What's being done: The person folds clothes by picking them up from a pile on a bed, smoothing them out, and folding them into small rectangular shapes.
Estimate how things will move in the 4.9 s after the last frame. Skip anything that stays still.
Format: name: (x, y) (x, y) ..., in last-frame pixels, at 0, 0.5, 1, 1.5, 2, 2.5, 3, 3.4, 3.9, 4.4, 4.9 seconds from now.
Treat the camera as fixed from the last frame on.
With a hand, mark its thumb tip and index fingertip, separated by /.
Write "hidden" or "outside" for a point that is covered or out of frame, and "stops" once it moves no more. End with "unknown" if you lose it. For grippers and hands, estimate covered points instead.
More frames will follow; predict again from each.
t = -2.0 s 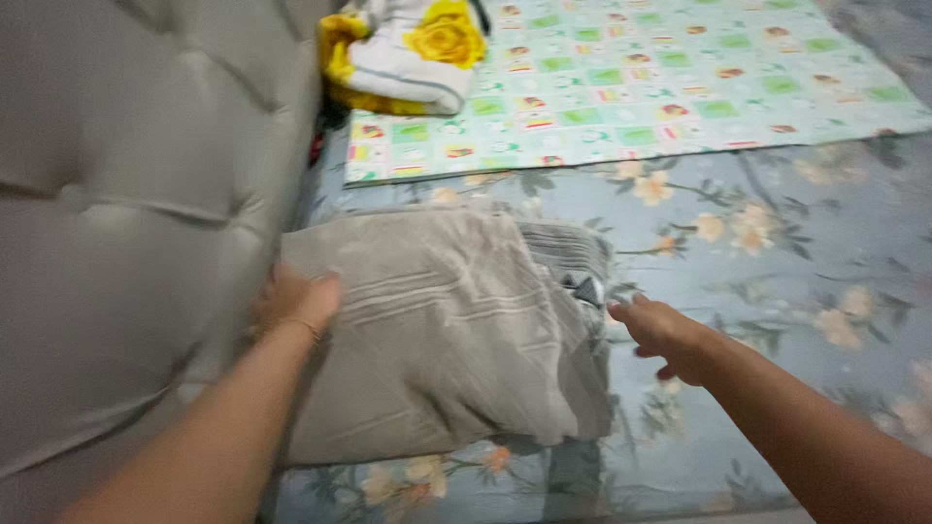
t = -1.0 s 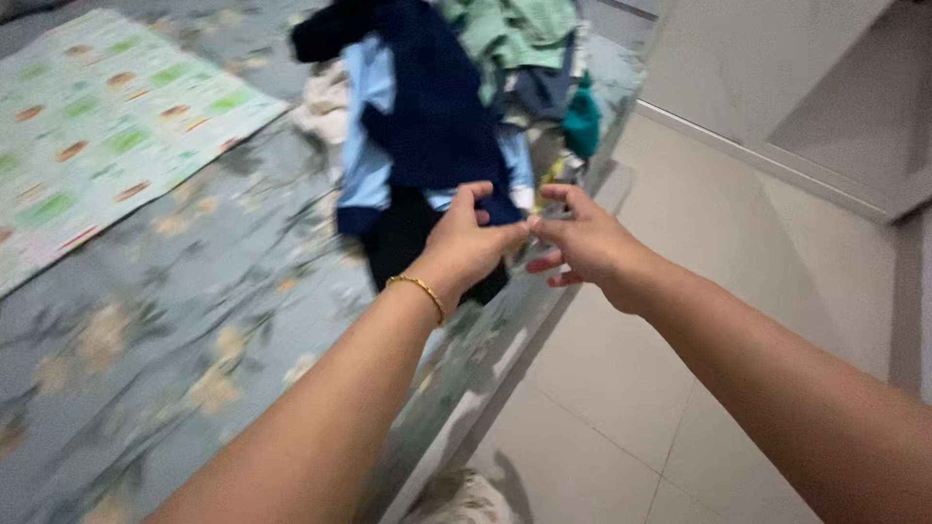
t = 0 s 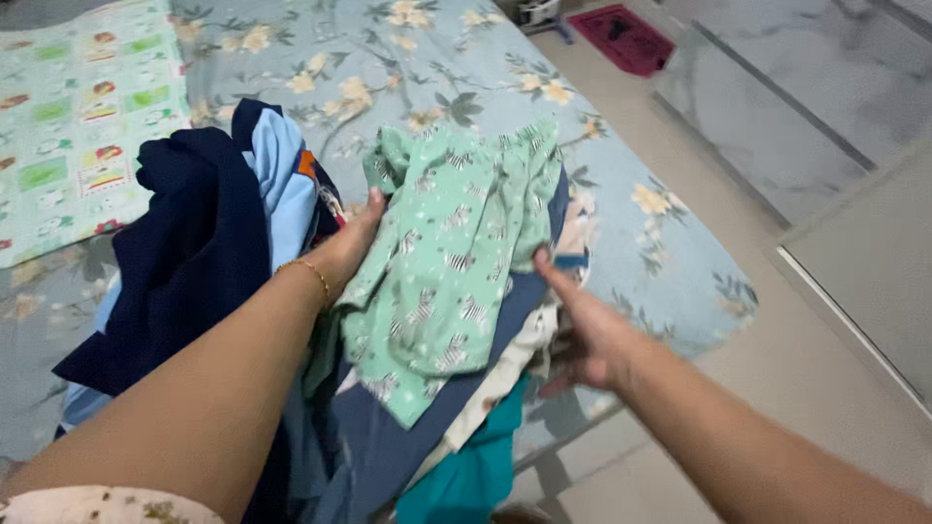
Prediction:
pile of mixed children's clothes: (451, 327) (448, 330) (539, 364) (549, 388) (471, 287) (497, 358) (476, 454) stops
green zebra-print shorts: (466, 240) (459, 248) (560, 261) (557, 299) (418, 207) (567, 232) (631, 191) stops
green zebra-print shirt: (393, 349) (403, 365) (543, 408) (602, 456) (518, 337) (704, 365) (746, 238) stops
small blue jeans: (430, 408) (472, 434) (637, 486) (732, 480) (638, 268) (682, 278) (717, 215) stops
beige patterned garment with blue trim: (578, 233) (551, 220) (628, 207) (586, 212) (403, 116) (516, 173) stops
left hand: (375, 195)/(398, 215) (382, 246)/(404, 256) (444, 261)/(460, 264) (462, 342)/(479, 327) (352, 359)/(367, 352) (540, 255)/(464, 269) (705, 272)/(652, 238) (685, 255)/(679, 257) (676, 160)/(660, 149) (695, 99)/(666, 104) (665, 85)/(670, 97)
right hand: (540, 252)/(546, 306) (520, 247)/(483, 278) (613, 238)/(566, 279) (584, 247)/(549, 288) (453, 158)/(443, 184) (549, 215)/(512, 219) (677, 176)/(611, 164) (678, 161)/(673, 162) (664, 46)/(638, 42) (654, 5)/(625, 5) (660, 15)/(662, 18)

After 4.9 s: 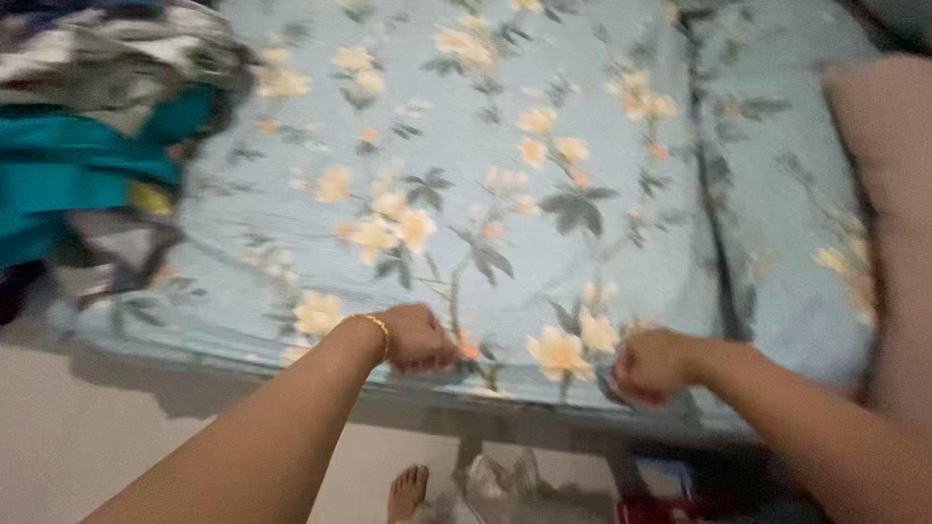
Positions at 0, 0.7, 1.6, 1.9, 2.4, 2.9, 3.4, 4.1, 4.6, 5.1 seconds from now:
left hand: (451, 356)/(439, 368) outside outside outside outside outside outside outside outside outside
right hand: (623, 387)/(633, 402) (34, 97)/(28, 40) outside outside outside (265, 5)/(300, 5) outside outside outside outside

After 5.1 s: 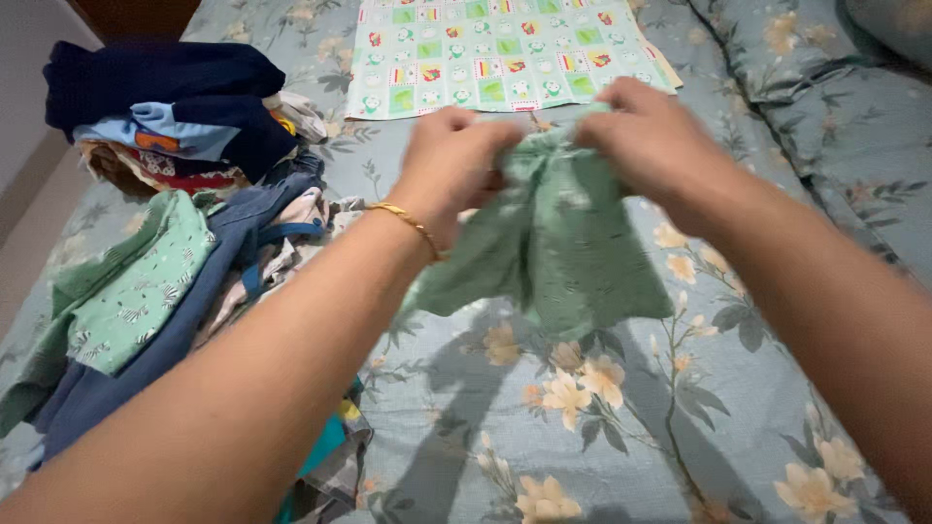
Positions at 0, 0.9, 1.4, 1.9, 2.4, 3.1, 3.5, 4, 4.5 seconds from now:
green zebra-print shorts: (546, 233) (530, 256) (523, 298) (483, 254) (490, 260) stops
green zebra-print shirt: (124, 291) (124, 291) (124, 291) (124, 291) (124, 291) (220, 209) (381, 136) (498, 233) (539, 266)
left hand: (516, 127)/(505, 138) (495, 308)/(504, 272) (468, 285)/(442, 265) (380, 239)/(355, 200) (255, 248)/(191, 213) (192, 122)/(225, 143) outside (398, 112)/(384, 130) (350, 144)/(354, 159)
right hand: (576, 134)/(581, 127) (576, 295)/(553, 286) (556, 292)/(572, 281) (505, 245)/(496, 260) (512, 281)/(538, 260) (257, 252)/(269, 219) (482, 144)/(456, 155) (667, 209)/(662, 193) (696, 218)/(691, 223)

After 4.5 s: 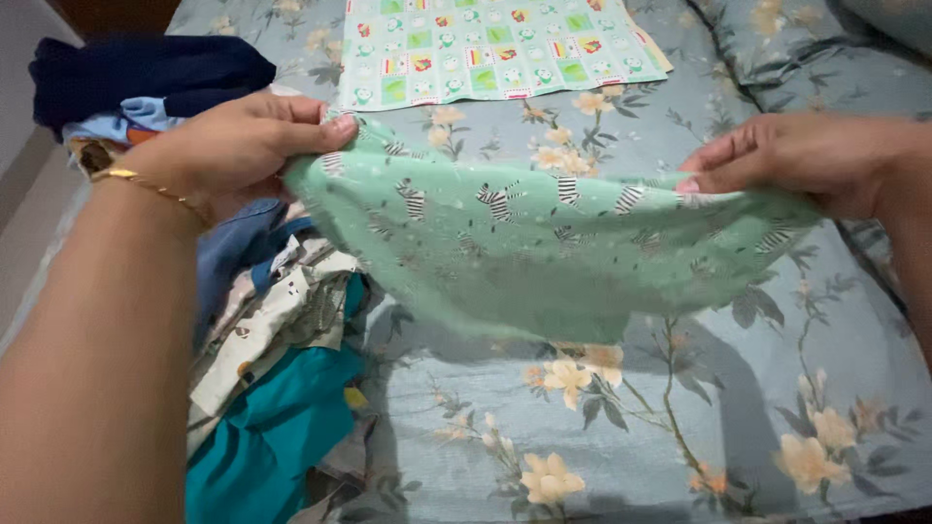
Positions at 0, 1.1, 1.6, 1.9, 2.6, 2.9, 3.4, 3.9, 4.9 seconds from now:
green zebra-print shirt: (539, 240) (529, 239) (601, 228) (599, 332) (577, 301) (576, 311) (577, 305) (575, 311) (579, 317)
left hand: (348, 129)/(352, 144) (399, 224)/(411, 229) (464, 312)/(464, 281) (484, 413)/(478, 406) (495, 363)/(478, 355) (483, 364)/(464, 359) (481, 380)/(460, 395) (468, 271)/(453, 254) (476, 319)/(511, 286)
right hand: (691, 187)/(687, 193) (649, 205)/(637, 216) (745, 229)/(748, 223) (741, 356)/(738, 345) (654, 344)/(637, 322) (680, 344)/(671, 315) (686, 335)/(692, 309) (633, 258)/(618, 224) (653, 280)/(637, 271)

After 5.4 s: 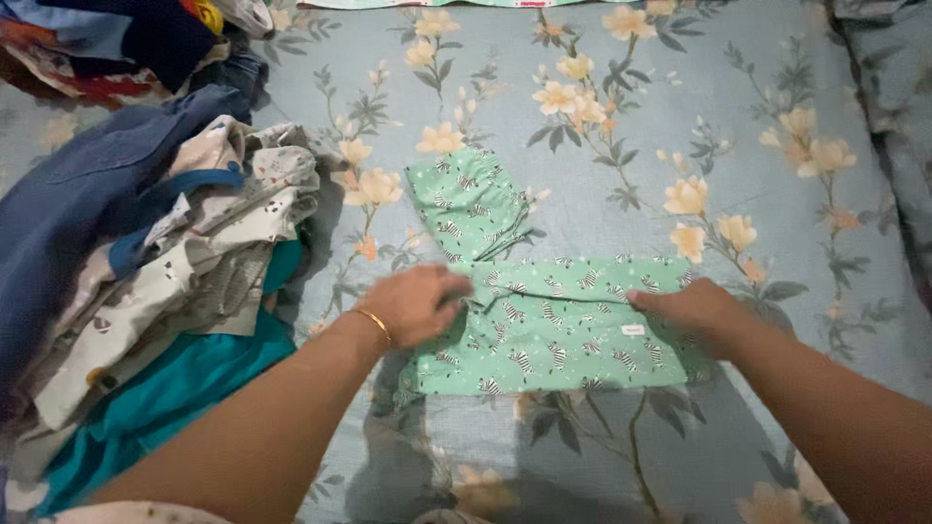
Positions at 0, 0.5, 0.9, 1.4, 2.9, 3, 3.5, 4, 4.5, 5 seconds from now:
green zebra-print shirt: (553, 326) (502, 318) (497, 322) (493, 298) (450, 201) stops
small blue jeans: (80, 204) (80, 204) (80, 204) (80, 204) (80, 204) (80, 204) (8, 229) (247, 152) (593, 399) (718, 426)
left hand: (453, 309)/(464, 292) (437, 229)/(461, 256) (448, 304)/(453, 297) (422, 222)/(447, 276) (396, 168)/(355, 127) (311, 118)/(280, 64) (62, 56)/(85, 67) (217, 13)/(301, 72) (509, 259)/outside (676, 363)/(594, 195)
right hand: (632, 302)/(677, 316) (548, 261)/(556, 250) (553, 297)/(588, 276) (503, 266)/(503, 262) (500, 180)/(472, 135) (460, 175)/(432, 132) (247, 160)/(268, 133) (354, 161)/(365, 115) (627, 233)/(624, 115) outside

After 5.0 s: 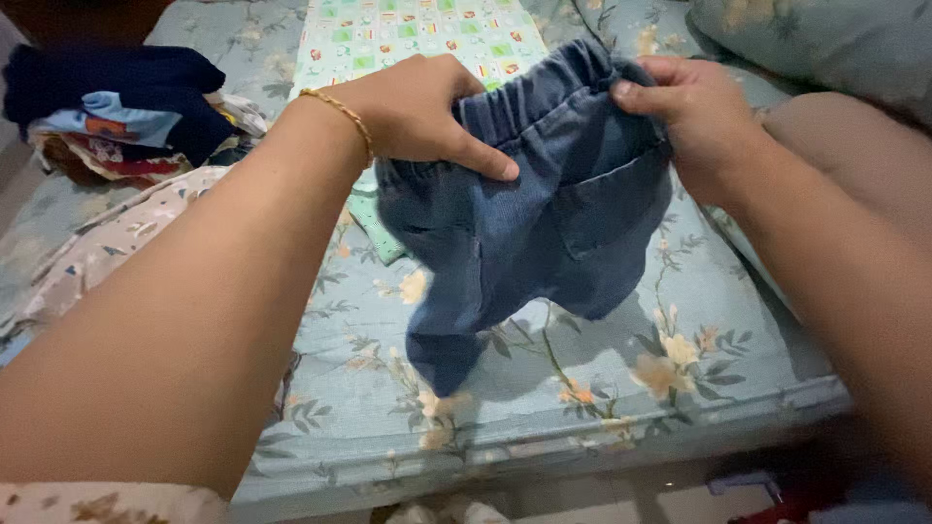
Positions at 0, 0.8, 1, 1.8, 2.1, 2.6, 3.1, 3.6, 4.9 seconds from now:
small blue jeans: (524, 204) (583, 187) (551, 196) (585, 257) (583, 264) (566, 214) (549, 189) stops
beige patterned garment with blue trim: (109, 240) (109, 240) (109, 240) (109, 240) (109, 240) (109, 240) (109, 240) (205, 246) (459, 285)
left hand: (499, 173)/(469, 129) (504, 108)/(505, 31) (527, 173)/(519, 140) (543, 279)/(527, 287) (557, 257)/(529, 253) (543, 221)/(535, 242) (361, 168)/(339, 124) (226, 193)/(236, 171) (408, 199)/(401, 176)
right hand: (614, 87)/(603, 84) (611, 120)/(588, 94) (604, 95)/(584, 80) (619, 266)/(603, 269) (616, 247)/(621, 255) (591, 194)/(577, 209) (455, 159)/(455, 127) (320, 164)/(315, 190) (427, 222)/(422, 229)

